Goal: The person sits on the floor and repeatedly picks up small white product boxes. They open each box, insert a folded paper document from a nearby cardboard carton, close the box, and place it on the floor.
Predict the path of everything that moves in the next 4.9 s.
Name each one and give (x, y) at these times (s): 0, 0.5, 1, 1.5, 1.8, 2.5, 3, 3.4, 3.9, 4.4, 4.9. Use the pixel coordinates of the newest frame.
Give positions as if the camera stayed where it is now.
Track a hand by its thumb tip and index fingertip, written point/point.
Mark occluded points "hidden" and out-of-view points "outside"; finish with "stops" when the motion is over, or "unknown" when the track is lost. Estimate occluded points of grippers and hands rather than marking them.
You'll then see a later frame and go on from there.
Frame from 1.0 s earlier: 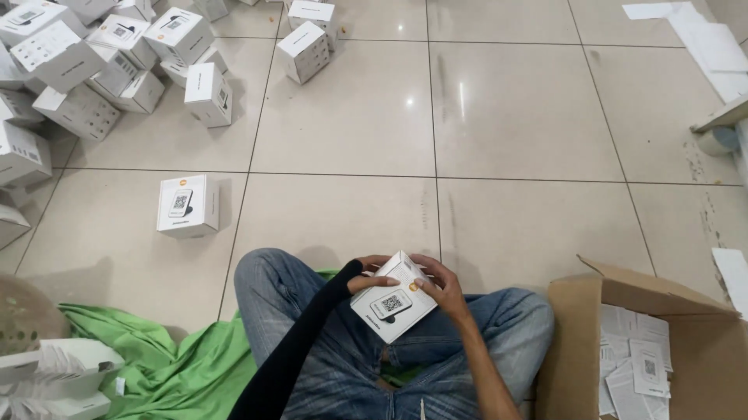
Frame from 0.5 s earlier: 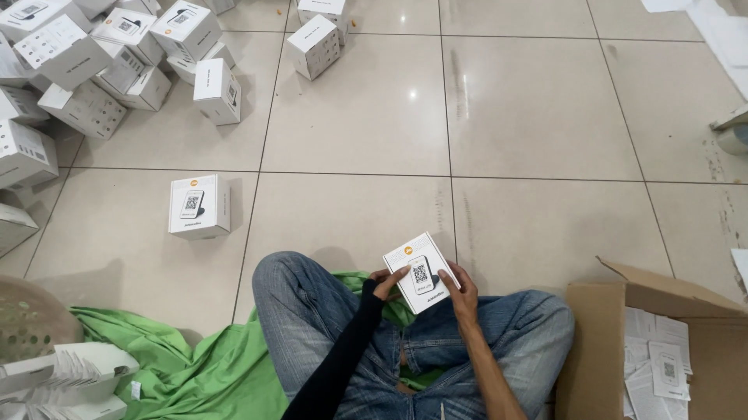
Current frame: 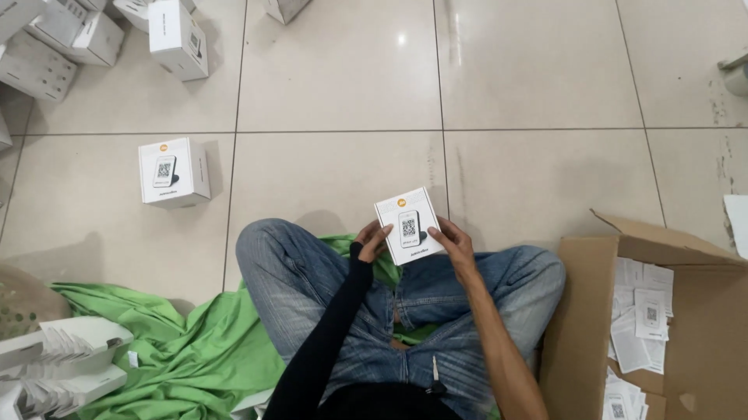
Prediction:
white product box with QR picture: (409, 226) (417, 254) (416, 246) (415, 232) (418, 225) (471, 222) (471, 222) (471, 222) (471, 222) (471, 222) (445, 236)
white folded paper leaflets: hidden hidden hidden hidden hidden (656, 335) (662, 290) (670, 294) (628, 277) (511, 280) (431, 238)
left hand: (386, 229)/(379, 221) (396, 239)/(390, 226) (407, 232)/(395, 216) (364, 166)/(377, 167) (388, 232)/(380, 214) (567, 266)/(580, 230) (675, 293)/(668, 290) (673, 284)/(671, 282) (639, 280)/(632, 230) (509, 274)/(510, 263) (430, 240)/(425, 218)
right hand: (431, 229)/(434, 216) (437, 245)/(433, 229) (433, 262)/(450, 239) (451, 254)/(439, 250) (430, 225)/(422, 194) (662, 364)/(675, 347) (706, 337)/(702, 332) (700, 330)/(716, 310) (628, 311)/(635, 307) (647, 296)/(653, 287) (462, 262)/(473, 236)

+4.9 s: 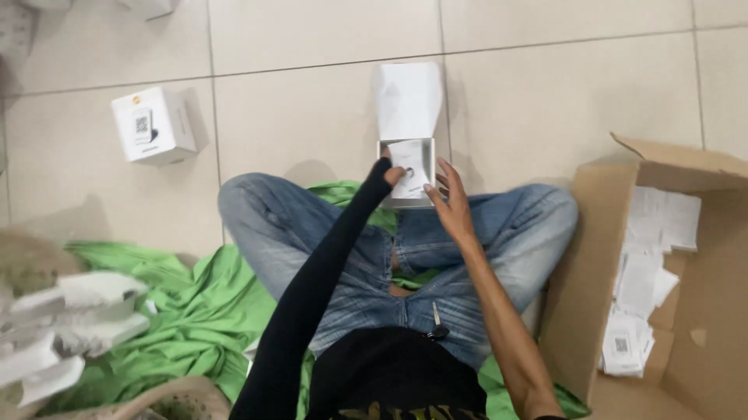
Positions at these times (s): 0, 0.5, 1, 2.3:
white product box with QR picture: (407, 161) (355, 162) stops
white folded paper leaflets: (408, 167) (391, 172) (391, 172) hidden
left hand: (404, 169)/(400, 146) (186, 244)/(145, 218) (119, 318)/(77, 317) (332, 187)/(336, 165)
right hand: (426, 189)/(439, 160) (230, 208)/(222, 176) (143, 308)/(125, 299) (373, 188)/(368, 160)

